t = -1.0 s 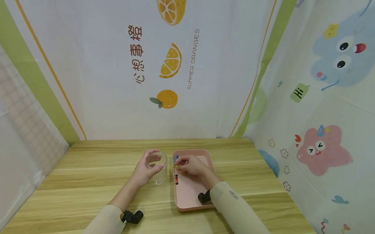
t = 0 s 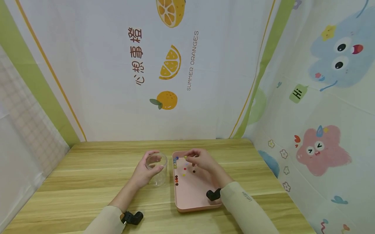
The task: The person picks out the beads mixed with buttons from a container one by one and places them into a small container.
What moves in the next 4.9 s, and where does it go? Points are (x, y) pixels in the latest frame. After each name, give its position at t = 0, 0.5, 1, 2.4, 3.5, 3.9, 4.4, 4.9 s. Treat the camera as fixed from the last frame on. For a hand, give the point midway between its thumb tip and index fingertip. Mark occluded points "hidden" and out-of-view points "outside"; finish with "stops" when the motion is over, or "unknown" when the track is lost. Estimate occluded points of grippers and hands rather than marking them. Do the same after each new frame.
yellow-green bead: (186, 157) (187, 154) (186, 150) (164, 151) (161, 154) (160, 154) (156, 168) (151, 183)
right hand: (182, 158) (184, 155) (182, 150) (160, 151) (157, 155) (157, 155) (158, 153) (163, 150)

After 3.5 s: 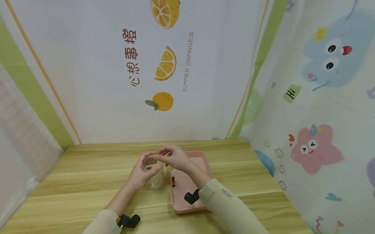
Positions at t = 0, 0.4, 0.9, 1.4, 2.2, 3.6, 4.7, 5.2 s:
yellow-green bead: (157, 155) (157, 155) (152, 170) (148, 185) stops
right hand: (153, 157) (154, 157) (154, 155) (160, 152) (173, 149) (179, 153) (170, 166) (170, 169)

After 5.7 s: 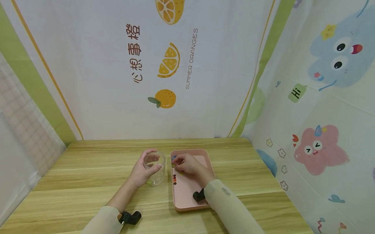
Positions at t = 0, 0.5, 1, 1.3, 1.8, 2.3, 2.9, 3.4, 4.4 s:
yellow-green bead: (173, 166) (173, 166) (173, 166) (173, 166) (174, 166) (176, 163) (180, 159) (184, 154) (176, 148)
right hand: (170, 167) (170, 168) (170, 168) (170, 168) (171, 168) (173, 164) (178, 160) (180, 153) (173, 148)

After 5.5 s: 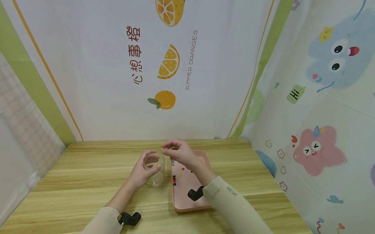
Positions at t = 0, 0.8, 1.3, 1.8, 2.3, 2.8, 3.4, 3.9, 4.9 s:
yellow-green bead: (162, 150) (158, 154) (158, 154) (154, 169) (150, 184) stops
right hand: (159, 150) (155, 154) (155, 154) (158, 149) (165, 148) (171, 148) (175, 150) (175, 153) (171, 161)

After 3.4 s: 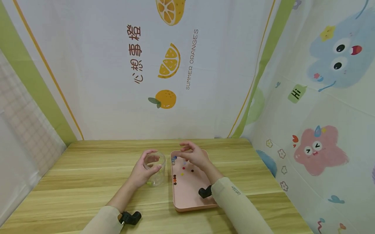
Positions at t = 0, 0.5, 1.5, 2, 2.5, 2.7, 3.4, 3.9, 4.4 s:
right hand: (176, 149) (175, 153) (171, 161) stops

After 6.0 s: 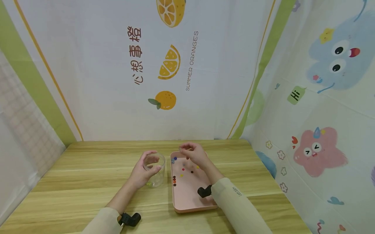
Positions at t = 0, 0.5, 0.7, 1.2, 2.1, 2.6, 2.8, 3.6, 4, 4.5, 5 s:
translucent gray bead: (180, 150) (179, 148) (178, 147) (174, 146) (167, 148) (162, 151) (159, 152) (155, 154) (155, 155) hidden hidden
right hand: (176, 149) (175, 148) (175, 147) (171, 146) (164, 148) (157, 152) (156, 153) (152, 155) (152, 155) (152, 151) (160, 149)

